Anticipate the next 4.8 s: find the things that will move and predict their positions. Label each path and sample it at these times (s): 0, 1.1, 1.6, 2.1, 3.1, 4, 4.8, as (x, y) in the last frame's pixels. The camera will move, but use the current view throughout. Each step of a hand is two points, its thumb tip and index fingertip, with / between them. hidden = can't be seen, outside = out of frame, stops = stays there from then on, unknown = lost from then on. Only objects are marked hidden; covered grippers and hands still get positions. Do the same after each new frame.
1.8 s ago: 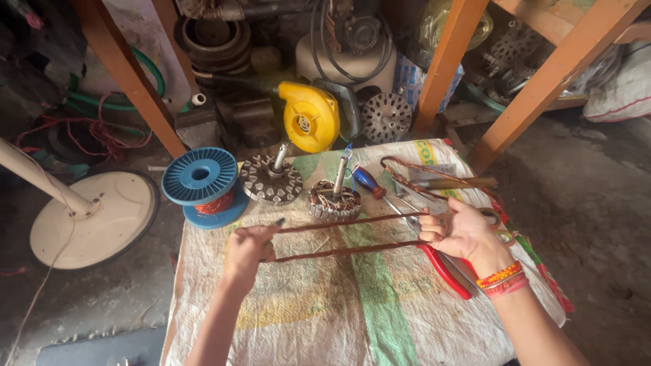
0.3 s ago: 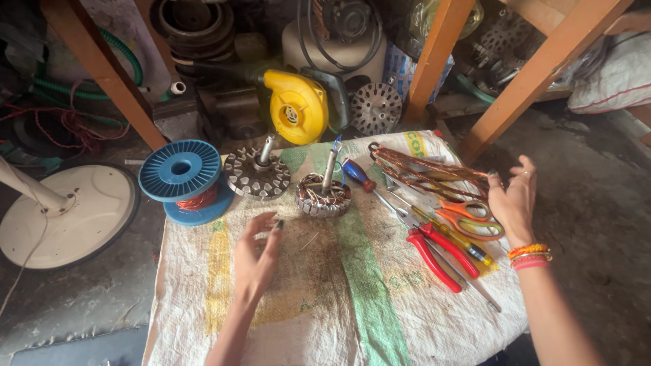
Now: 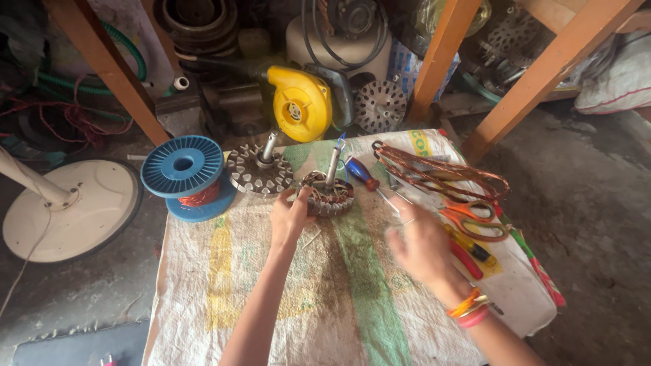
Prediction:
copper-wound fan stator with lead wires: (328, 194) (329, 210) (330, 220) (332, 226) (335, 228) (338, 225) (339, 221)
red-handled pliers: (460, 254) (460, 254) (460, 254) (460, 254) (460, 254) (460, 254) (424, 240)
yellow screwdriver: (468, 244) (468, 244) (468, 244) (468, 244) (468, 244) (446, 255) (461, 230)
left hand: (307, 189)/(294, 193) (340, 244)/(307, 182) (335, 252)/(318, 194) (343, 251)/(322, 201) (346, 253)/(346, 199) (347, 251)/(348, 196) (343, 241)/(342, 193)
right hand: (394, 228)/(396, 201) (359, 211)/(365, 180) (367, 211)/(372, 194) (362, 216)/(367, 193) (382, 222)/(393, 172) (432, 264)/(421, 217) (433, 262)/(449, 224)

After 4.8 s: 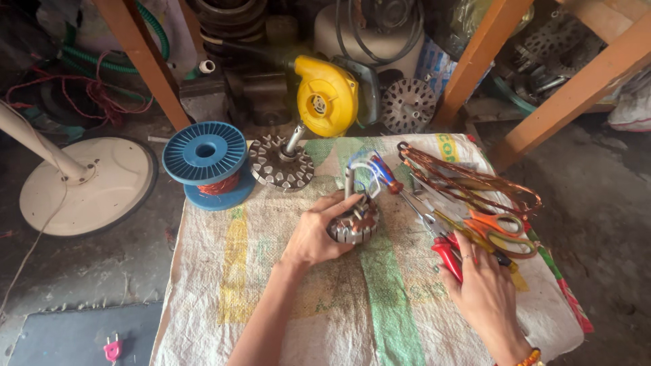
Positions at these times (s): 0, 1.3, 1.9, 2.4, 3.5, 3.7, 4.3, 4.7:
copper-wound fan stator with lead wires: (352, 220) (356, 199) (361, 201) (363, 201) (359, 197) (356, 197) (352, 196) (339, 192)
red-handled pliers: (447, 250) (398, 242) (411, 244) (419, 240) (389, 240) (388, 240) (383, 236) (399, 239)
left hand: (354, 240)/(358, 192) (362, 218)/(349, 187) (369, 220)/(357, 186) (370, 220)/(360, 186) (365, 215)/(353, 186) (363, 213)/(353, 184) (357, 209)/(347, 184) (343, 194)/(329, 174)
right hand: (445, 270)/(464, 232) (412, 251)/(408, 247) (428, 251)/(432, 249) (434, 244)/(435, 241) (403, 259)/(401, 260) (399, 257)/(401, 261) (392, 253)/(395, 259) (406, 257)/(401, 259)

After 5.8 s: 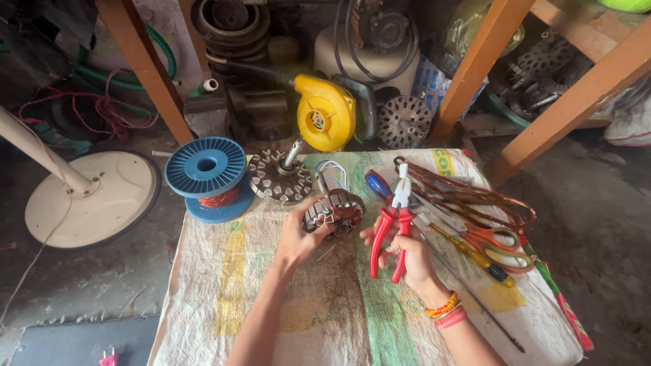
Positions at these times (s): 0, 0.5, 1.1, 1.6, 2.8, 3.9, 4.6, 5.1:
red-handled pliers: (395, 222) (387, 237) (384, 235) (384, 238) (383, 256) (384, 249) stops
left hand: (329, 230)/(324, 194) (326, 231)/(326, 196) (333, 237)/(339, 198) (350, 231)/(336, 205) (347, 225)/(334, 196) (348, 222)/(338, 195) (346, 218)/(335, 195) (350, 217)/(336, 193)
right hand: (393, 245)/(377, 224) (400, 256)/(361, 237) (391, 250)/(362, 231) (389, 255)/(360, 238) (394, 269)/(363, 260) (388, 263)/(389, 271) stops

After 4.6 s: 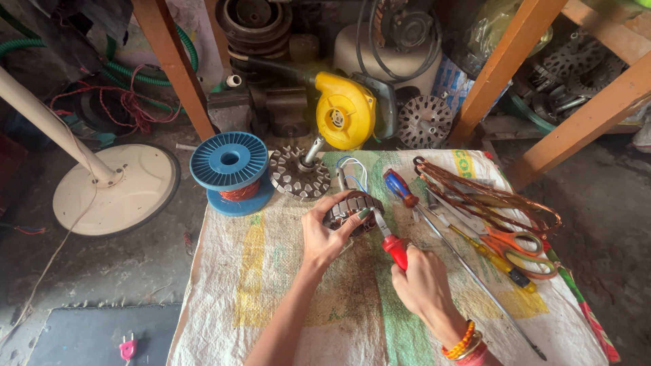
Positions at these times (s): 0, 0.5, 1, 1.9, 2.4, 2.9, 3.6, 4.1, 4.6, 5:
copper-wound fan stator with lead wires: (353, 211) (355, 211) (357, 212) (350, 209) (352, 211) (354, 212) (365, 235) (367, 235) (356, 222) (347, 215)
red-handled pliers: (396, 249) (393, 248) (396, 253) (424, 265) (453, 255) (459, 229) (472, 243) stops
yellow screwdriver: (495, 260) (495, 260) (495, 260) (495, 260) (495, 260) (495, 260) (518, 276) (549, 259) (465, 213) (441, 190)
left hand: (361, 217)/(350, 194) (365, 216)/(351, 192) (366, 218)/(355, 194) (357, 211)/(344, 187) (362, 215)/(347, 190) (364, 230)/(356, 194) (374, 262)/(367, 200) (374, 262)/(377, 215) (360, 252)/(367, 211) (345, 245)/(354, 210)
right hand: (400, 268)/(404, 274) (398, 265)/(402, 270) (397, 271)/(404, 275) (423, 286)/(421, 293) (453, 272)/(460, 278) (462, 245)/(478, 223) (511, 281)/(521, 262) (595, 279)/(604, 258) (479, 196)/(491, 169) (415, 208)/(418, 193)

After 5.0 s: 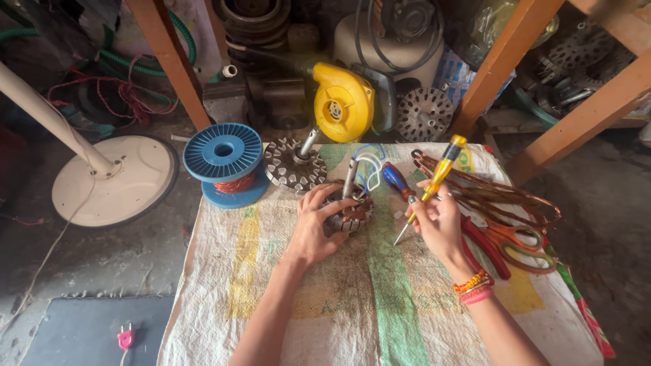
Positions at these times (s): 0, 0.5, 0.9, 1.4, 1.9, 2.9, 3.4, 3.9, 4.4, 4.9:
yellow screwdriver: (434, 183) (437, 172) (449, 181) (440, 208) (440, 192) (420, 170) (428, 175) (427, 171) (430, 185) (420, 183)
left hand: (342, 239)/(352, 204) (343, 240)/(352, 206) (348, 238)/(348, 209) (349, 237)/(344, 210) (351, 242)/(349, 213) (357, 243)/(355, 225) (352, 236)/(351, 220) (355, 242)/(353, 224) stops
right hand: (414, 202)/(417, 187) (404, 190)/(413, 179) (418, 191)/(432, 185) (391, 215)/(407, 209) (394, 207)/(410, 198) (389, 191)/(398, 178) (399, 188)/(406, 175) (397, 189)/(404, 174) (396, 201)/(409, 184) (403, 193)/(406, 185)

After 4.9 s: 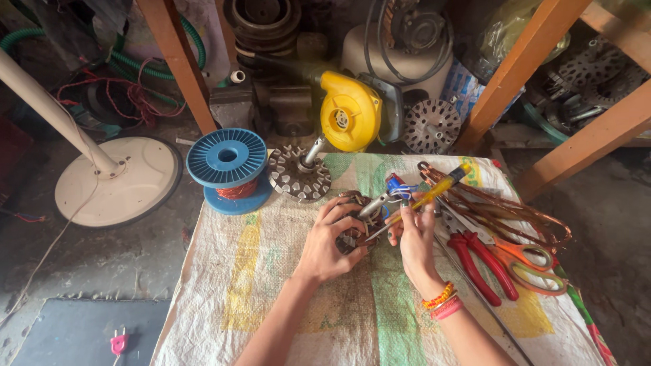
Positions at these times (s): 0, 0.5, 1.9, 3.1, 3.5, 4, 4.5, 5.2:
yellow screwdriver: (427, 197) (427, 196) (426, 193) (436, 194) (400, 153) (399, 159) (409, 155) (401, 175)
left hand: (360, 253)/(359, 236) (374, 301)/(375, 268) (438, 316)/(456, 271) (353, 246)/(350, 220) (348, 243)/(345, 215) stops
right hand: (407, 204)/(411, 196) (404, 207)/(408, 194) (401, 205)/(406, 192) (386, 211)/(405, 185) (373, 188)/(382, 164) (377, 184)/(383, 163) (381, 188)/(387, 164) (386, 190)/(381, 178)

